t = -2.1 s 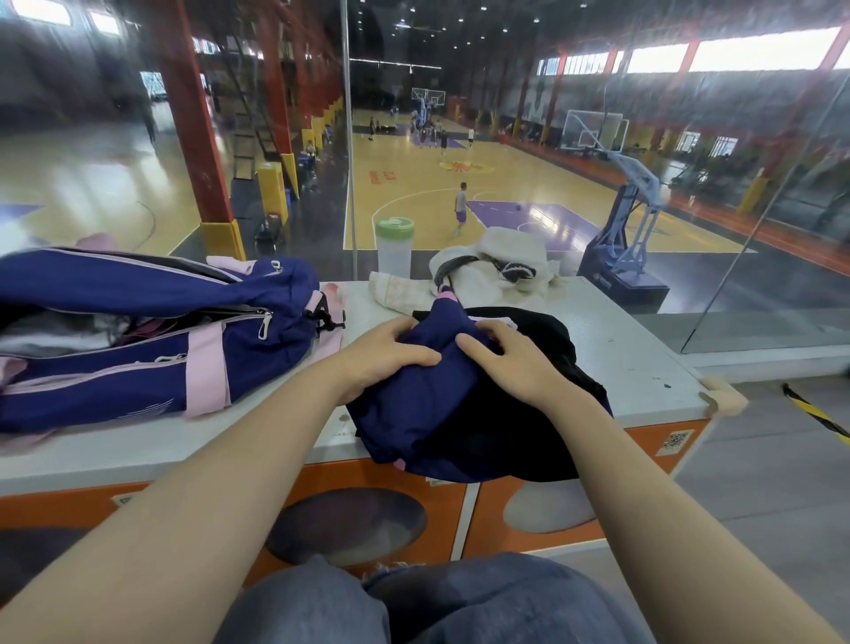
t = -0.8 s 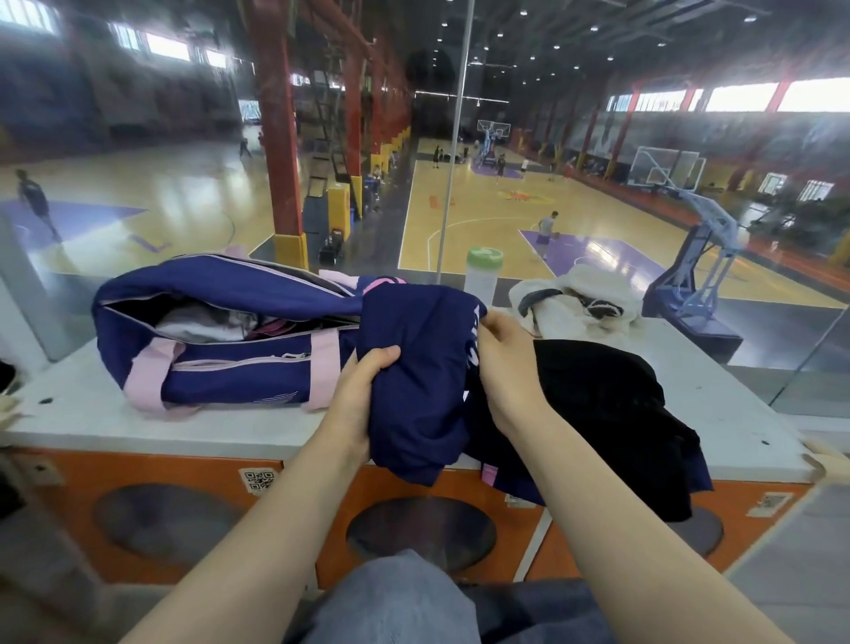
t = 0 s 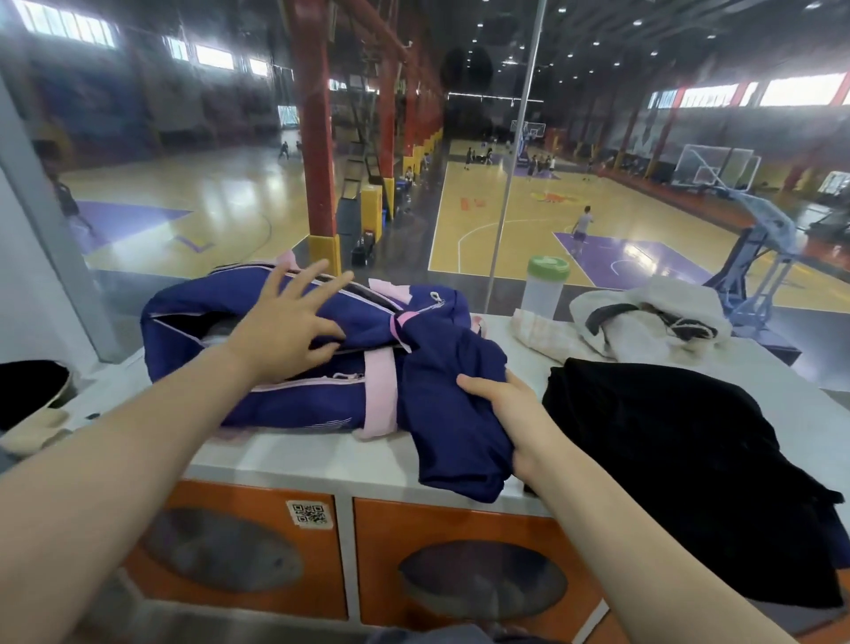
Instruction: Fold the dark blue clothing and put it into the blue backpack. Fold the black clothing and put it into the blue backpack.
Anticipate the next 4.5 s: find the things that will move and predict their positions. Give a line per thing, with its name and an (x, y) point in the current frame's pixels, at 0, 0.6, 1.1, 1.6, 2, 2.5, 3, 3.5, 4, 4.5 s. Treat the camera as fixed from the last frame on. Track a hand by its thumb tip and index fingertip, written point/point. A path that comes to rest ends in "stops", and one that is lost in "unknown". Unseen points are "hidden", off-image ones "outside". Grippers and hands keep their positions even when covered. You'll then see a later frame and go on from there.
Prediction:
dark blue garment with pink trim: (452, 405) (459, 399) (476, 403) (326, 335) (368, 332) (373, 307) (372, 327) (393, 335) (420, 346) (420, 346)
black garment: (691, 458) (691, 458) (691, 458) (691, 458) (691, 458) (691, 458) (691, 458) (691, 458) (661, 447) (660, 459)
blue duffel backpack with pink straps: (299, 348) (314, 356) (325, 355) (345, 335) (340, 337) (351, 338) (349, 345) (326, 349) (370, 356) (370, 356)
left hand: (336, 349)/(338, 347) (321, 354)/(339, 311) (340, 292)/(346, 283) (351, 217)/(356, 230) (356, 214)/(360, 227) (360, 216)/(357, 233) (363, 246)/(357, 257) (423, 336)/(427, 304) (663, 456)/(654, 427) (668, 456)/(646, 452)
right hand: (455, 377)/(458, 358) (460, 374)/(460, 362) (469, 377)/(466, 364) (343, 320)/(347, 312) (390, 303)/(395, 304) (338, 347)/(350, 313) (370, 343)/(377, 306) (448, 379)/(455, 337) (664, 446)/(663, 419) (702, 417)/(691, 398)

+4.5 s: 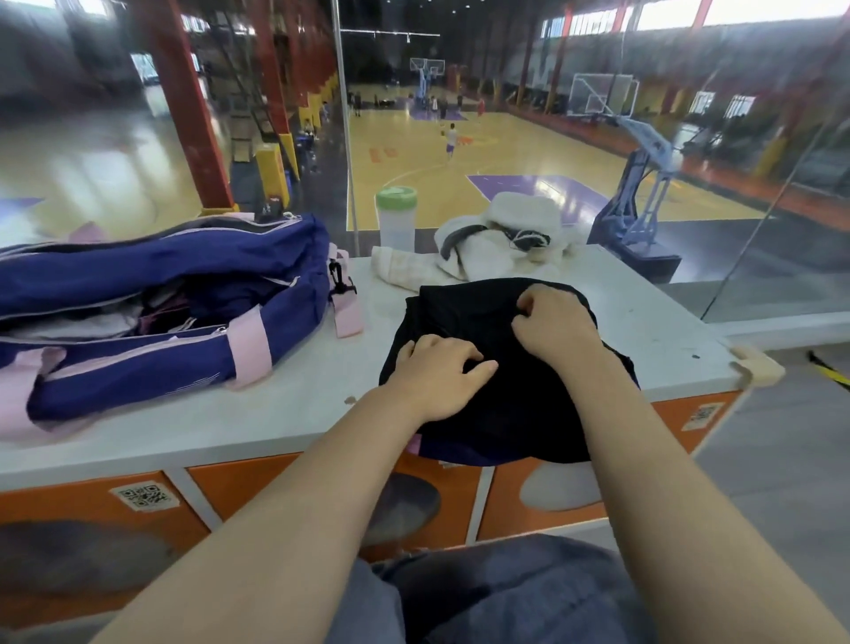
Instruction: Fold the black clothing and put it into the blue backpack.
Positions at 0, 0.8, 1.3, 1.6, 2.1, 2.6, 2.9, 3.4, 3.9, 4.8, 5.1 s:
black garment: (511, 365) (519, 375) (494, 391) (478, 389) (469, 389) (436, 347) (439, 331) (441, 347) (445, 354) (413, 344) (364, 340)
left hand: (491, 358)/(483, 360) (463, 319)/(473, 272) (475, 319)/(459, 289) (449, 323)/(436, 298) (446, 348)/(430, 327) (395, 302)/(395, 292) (392, 280)/(394, 276) (381, 389)/(389, 345) (422, 329)/(415, 305) (422, 326)/(425, 299) (379, 310)/(389, 296)
right hand: (526, 318)/(521, 303) (519, 295)/(517, 282) (577, 339)/(571, 334) (534, 343)/(543, 326) (533, 339)/(529, 316) (487, 305)/(488, 291) (511, 264)/(501, 266) (519, 378)/(498, 345) (479, 345)/(471, 300) (487, 264)/(458, 255) (429, 238)/(422, 214)

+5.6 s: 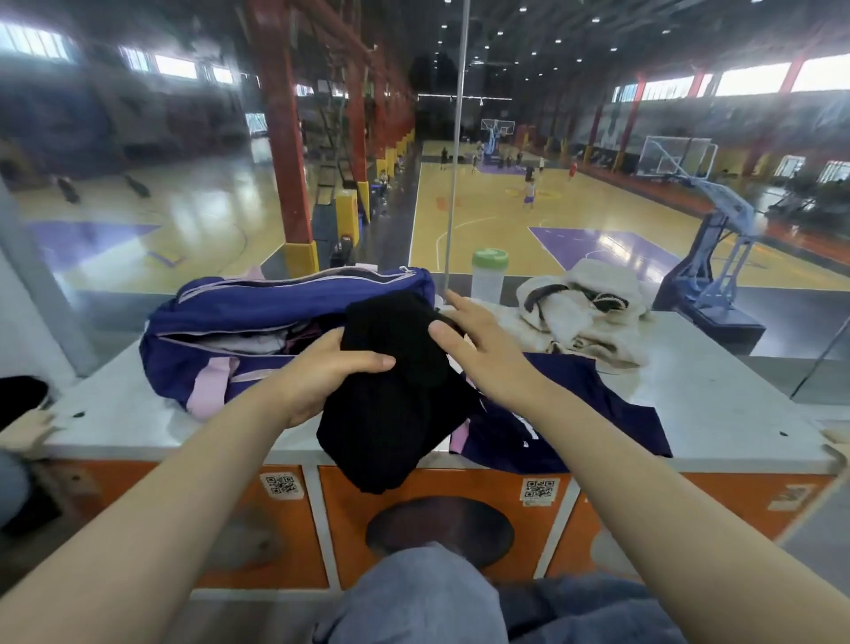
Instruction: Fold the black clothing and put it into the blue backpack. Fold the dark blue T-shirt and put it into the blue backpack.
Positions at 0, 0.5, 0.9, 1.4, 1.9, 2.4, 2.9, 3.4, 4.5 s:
black garment: (392, 392) (349, 388) (385, 384) (302, 342) (289, 318) (287, 324) (294, 325) (301, 306) (301, 306)
dark blue T-shirt with white lettering: (564, 412) (564, 412) (564, 412) (564, 412) (564, 412) (564, 412) (564, 412) (564, 412) (544, 409)
blue duffel backpack with pink straps: (272, 332) (272, 332) (294, 339) (300, 328) (299, 326) (300, 327) (300, 331) (297, 331) (286, 331)
left hand: (398, 363)/(403, 334) (346, 352)/(349, 330) (293, 344)/(300, 340) (261, 273)/(280, 235) (255, 251)/(284, 225) (252, 255)/(282, 223) (246, 262)/(282, 230) (291, 312)/(302, 283) (505, 467)/(531, 419)
right hand: (426, 322)/(419, 313) (357, 373)/(368, 334) (397, 363)/(390, 353) (323, 315)/(316, 311) (303, 294)/(309, 284) (270, 321)/(274, 288) (277, 319)/(286, 289) (310, 344)/(316, 307) (558, 479)/(550, 416)

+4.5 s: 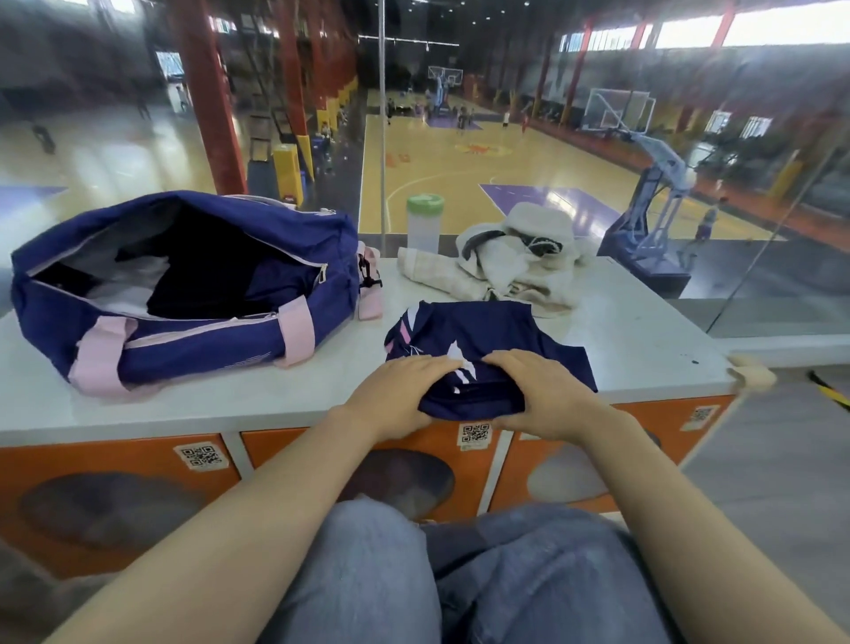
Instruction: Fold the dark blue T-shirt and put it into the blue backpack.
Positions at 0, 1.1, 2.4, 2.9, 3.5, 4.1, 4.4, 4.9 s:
dark blue T-shirt with white lettering: (481, 356) (460, 348) (327, 370) (248, 341) (162, 317) (120, 316) (132, 293) (110, 292)
blue duffel backpack with pink straps: (186, 292) (186, 292) (186, 292) (188, 284) (210, 293) (220, 300) (228, 296) (230, 296)
left hand: (439, 414)/(464, 365) (418, 315)/(402, 324) (265, 275)/(273, 280) (92, 268)/(120, 260) (106, 365)/(112, 366) (65, 273)/(112, 254) (53, 271)/(82, 208) (48, 267)/(83, 212)
right hand: (490, 421)/(483, 361) (494, 327)/(484, 318) (274, 329)/(272, 324) (203, 283)/(204, 289) (139, 251)/(159, 260) (143, 273)/(165, 254) (143, 243)/(143, 237) (120, 275)/(122, 255)

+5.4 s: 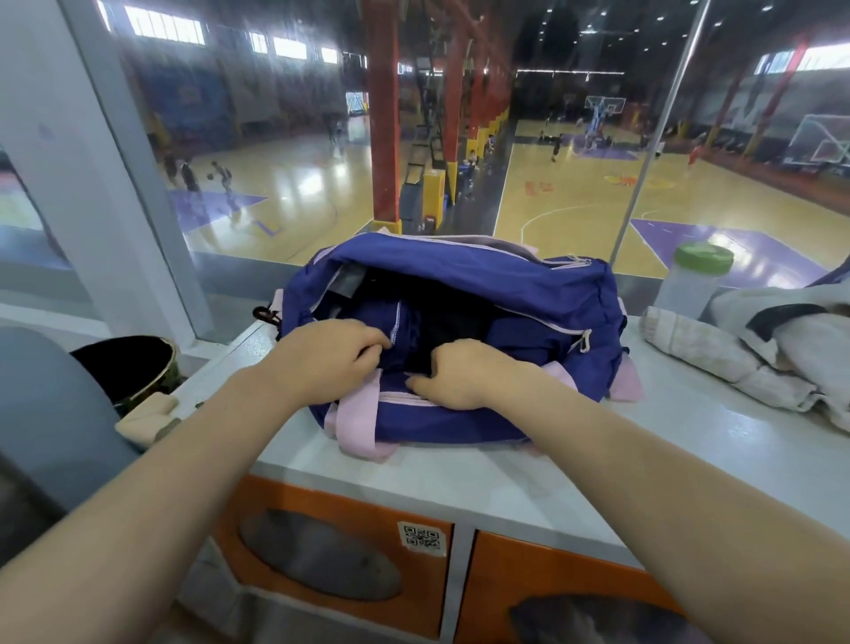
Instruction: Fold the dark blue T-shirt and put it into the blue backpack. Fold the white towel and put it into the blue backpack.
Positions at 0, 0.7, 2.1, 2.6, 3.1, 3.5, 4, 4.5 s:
blue duffel backpack with pink straps: (449, 343) (451, 334) (460, 367) (441, 371) stops
white towel with black stripe and lettering: (790, 332) (790, 332) (790, 332) (790, 332) (801, 351) (790, 406) (733, 409) (824, 286)
cream checked towel: (744, 368) (744, 368) (744, 368) (744, 368) (759, 398) (844, 522) outside outside
left hand: (376, 342)/(391, 342) (390, 326)/(359, 355) (549, 421)/(557, 376) (666, 510)/(651, 460) (657, 500)/(662, 469) (848, 513)/outside outside/(839, 495) outside/(836, 422)
right hand: (406, 380)/(438, 378) (427, 408)/(408, 393) (704, 404)/(682, 362) (842, 416)/(832, 361) outside/(849, 442) outside outside outside

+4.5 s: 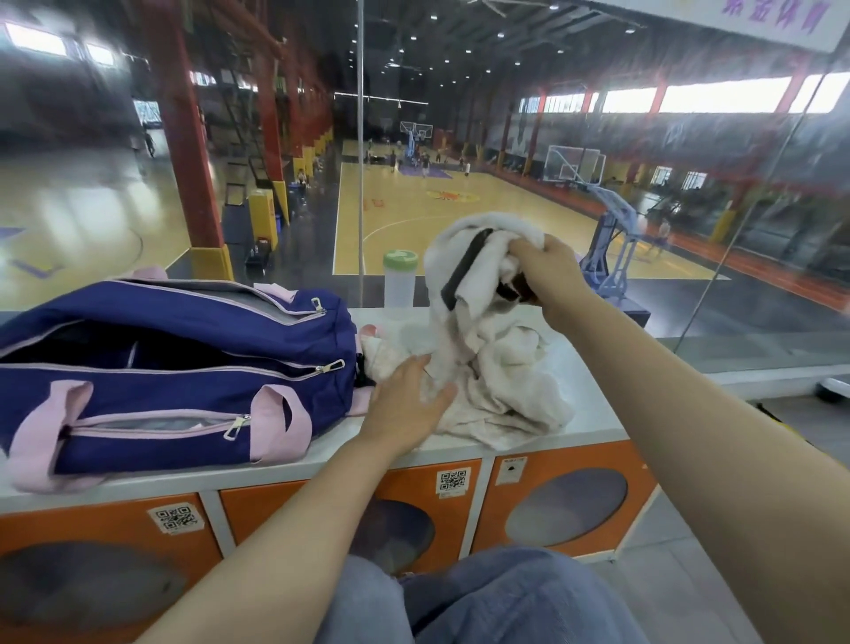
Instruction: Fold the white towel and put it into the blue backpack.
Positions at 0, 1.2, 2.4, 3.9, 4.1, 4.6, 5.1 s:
white towel with black stripe and lettering: (475, 272) (400, 364) (356, 405) (343, 464) (331, 429) (274, 386) (341, 300)
left hand: (455, 381)/(430, 351) (393, 262)/(396, 272) (50, 282)/(33, 321) (318, 308)/(333, 303) (268, 252)/(296, 255) (126, 149)/(152, 155) (54, 39)/(85, 42)
right hand: (511, 242)/(505, 246) (402, 249)/(456, 254) (562, 285)/(596, 310) (331, 329)/(363, 358) (360, 366)/(377, 400) (468, 330)/(482, 336) (529, 131)/(525, 150)

